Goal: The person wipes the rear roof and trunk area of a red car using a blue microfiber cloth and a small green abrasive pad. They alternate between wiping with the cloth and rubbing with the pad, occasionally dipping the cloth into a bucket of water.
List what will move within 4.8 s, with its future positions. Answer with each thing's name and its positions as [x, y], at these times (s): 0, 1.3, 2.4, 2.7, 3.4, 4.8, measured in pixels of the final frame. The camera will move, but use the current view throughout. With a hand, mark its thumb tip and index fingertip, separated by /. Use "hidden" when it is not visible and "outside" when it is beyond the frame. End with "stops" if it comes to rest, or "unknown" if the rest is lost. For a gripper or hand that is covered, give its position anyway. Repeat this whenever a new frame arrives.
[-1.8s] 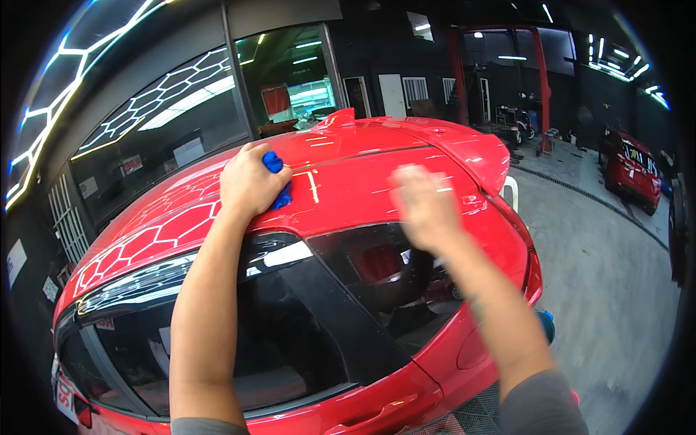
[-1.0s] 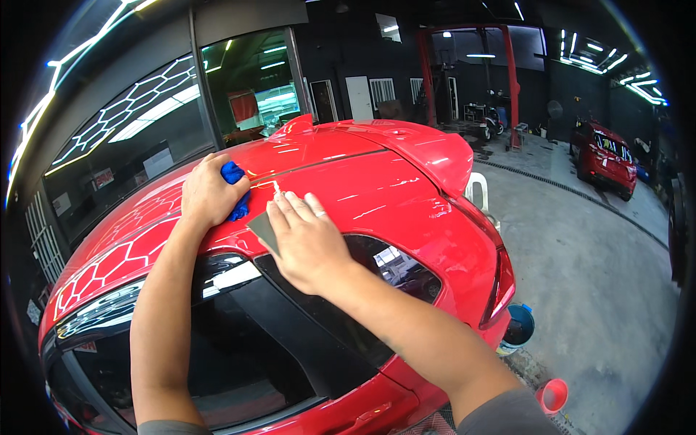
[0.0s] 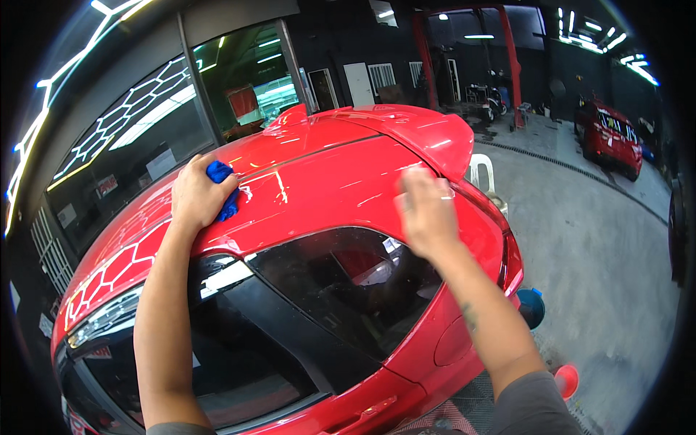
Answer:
blue microfiber cloth: [223, 186] [220, 191] [239, 177] [223, 187] [228, 176] [235, 166]
small green abrasive pad: [400, 187] [297, 190] [363, 134] [283, 188] hidden hidden
left hand: [229, 176]/[213, 163] [226, 183]/[211, 177] [242, 172]/[228, 162] [226, 177]/[213, 172] [230, 161]/[225, 160] [233, 151]/[227, 154]
right hand: [398, 197]/[407, 176] [297, 190]/[310, 174] [359, 140]/[371, 144] [280, 187]/[290, 174] [300, 169]/[314, 158] [282, 194]/[295, 175]

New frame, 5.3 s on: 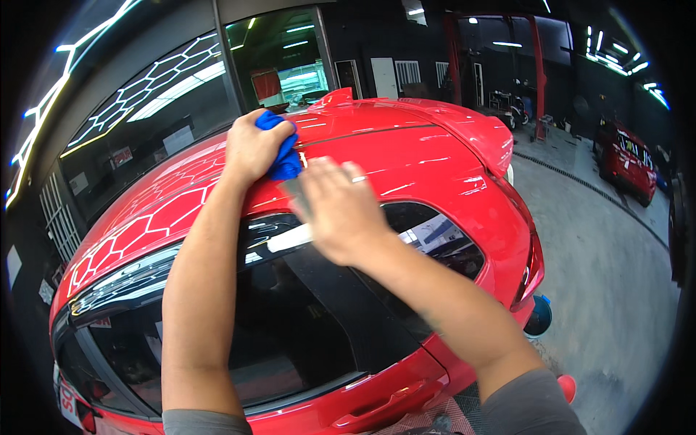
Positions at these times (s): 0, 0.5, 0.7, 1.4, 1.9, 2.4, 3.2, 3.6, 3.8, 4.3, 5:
blue microfiber cloth: [281, 146] [284, 147] [287, 148] [292, 157] [363, 162] [486, 193] [305, 140] [327, 130] [332, 128] stops
small green abrasive pad: [296, 196] [279, 218] [439, 170] [513, 205] [569, 299] [555, 273] [459, 174] [447, 144] [446, 144] [430, 129] [463, 155]
left hand: [290, 126]/[280, 130] [291, 131]/[277, 134] [297, 129]/[283, 128] [304, 148]/[290, 136] [386, 167]/[367, 149] [491, 206]/[491, 193] [314, 124]/[287, 122] [333, 120]/[309, 115] [334, 122]/[313, 117] [337, 121]/[314, 119] [341, 123]/[316, 119]
right hand: [320, 196]/[326, 167] [302, 220]/[301, 187] [428, 170]/[433, 152] [523, 202]/[516, 193] [574, 296]/[573, 295] [553, 272]/[553, 264] [464, 190]/[463, 162] [461, 154]/[453, 140] [459, 154]/[452, 139] [447, 141]/[439, 129] [470, 163]/[462, 146]

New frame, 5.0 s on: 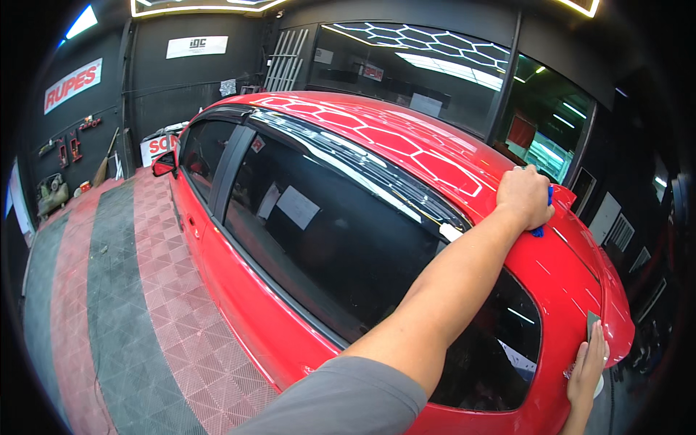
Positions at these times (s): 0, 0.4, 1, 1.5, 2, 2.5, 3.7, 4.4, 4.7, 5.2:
blue microfiber cloth: [545, 208] [549, 212] [530, 198] [518, 191] [589, 316] [582, 296] [479, 165] [471, 163] [468, 162] [465, 162]
small green abrasive pad: [592, 324] [597, 328] [590, 288] [567, 404] outside [599, 404] [598, 268] [590, 272] [479, 195] [498, 207]
left hand: [550, 209]/[537, 189] [551, 209]/[540, 190] [541, 195]/[529, 171] [533, 194]/[525, 170] [596, 317]/[595, 297] [592, 290]/[584, 272] [488, 157]/[476, 143] [485, 155]/[473, 142] stops
right hand: [589, 335]/[598, 317] [592, 345]/[602, 327] [586, 306]/[597, 290] [556, 427]/[573, 403] outside [598, 403]/[609, 392] [585, 265]/[589, 264] [588, 279]/[590, 277] [498, 221]/[504, 205] [517, 230]/[525, 220]

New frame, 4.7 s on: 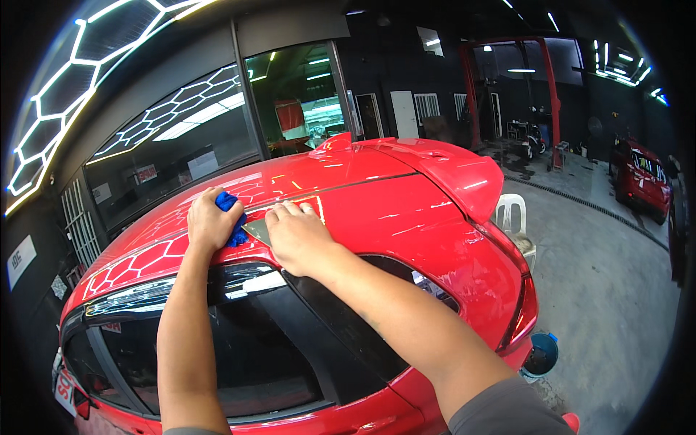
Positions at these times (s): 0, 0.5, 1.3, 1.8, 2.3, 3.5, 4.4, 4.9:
small green abrasive pad: [259, 231] [281, 223] [427, 202] [261, 253] [287, 265] [439, 233] [437, 232] [413, 254]
right hand: [288, 234]/[284, 216] [308, 223]/[309, 208] [418, 207]/[418, 192] [281, 257]/[273, 235] [312, 261]/[306, 237] [433, 250]/[450, 223] [431, 244]/[446, 225] [422, 263]/[424, 237]

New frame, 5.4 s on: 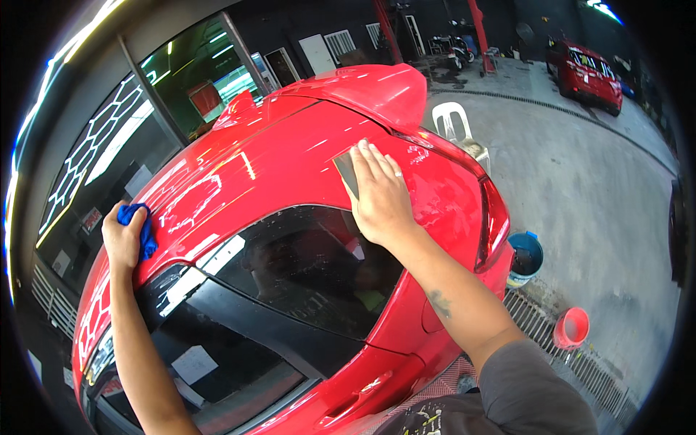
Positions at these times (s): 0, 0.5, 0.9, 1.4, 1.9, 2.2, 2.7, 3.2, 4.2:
blue microfiber cloth: [139, 228] [138, 230] [140, 228] [144, 222] [146, 222] [152, 216] [156, 212] [162, 207] [188, 198]
small green abrasive pad: [347, 172] [343, 177] [308, 215] [311, 212] [308, 216] [421, 221] [394, 180] [496, 251] [563, 310]
left hand: [138, 213]/[131, 219] [135, 216]/[128, 224] [140, 211]/[133, 218] [145, 204]/[138, 209] [147, 204]/[141, 209] [149, 201]/[142, 203] [153, 198]/[146, 201] [155, 194]/[148, 195] [200, 181]/[184, 169]
right hand: [355, 180]/[365, 152] [349, 192]/[355, 159] [334, 221]/[332, 181] [326, 228]/[328, 187] [313, 232]/[318, 191] [399, 234]/[408, 205] [370, 194]/[381, 167] [317, 168]/[323, 148] [561, 311]/[565, 306]

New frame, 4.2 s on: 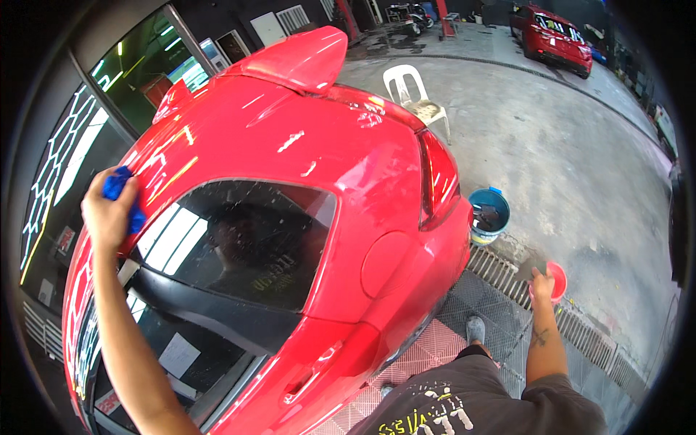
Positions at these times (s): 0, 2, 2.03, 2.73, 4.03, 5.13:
blue microfiber cloth: [124, 197] [253, 100] [253, 100] [238, 107] [246, 105] [255, 97]
small green abrasive pad: [533, 268] [404, 152] [402, 146] [410, 157] [394, 145] [379, 138]
left hand: [131, 178]/[119, 170] [261, 86]/[237, 74] [260, 84]/[236, 74] [247, 92]/[226, 91] [253, 94]/[233, 89] [261, 82]/[234, 68]
right hand: [530, 268]/[535, 263] [407, 184]/[412, 155] [407, 176]/[411, 147] [428, 172]/[405, 145] [410, 157]/[383, 129] [385, 159]/[379, 136]

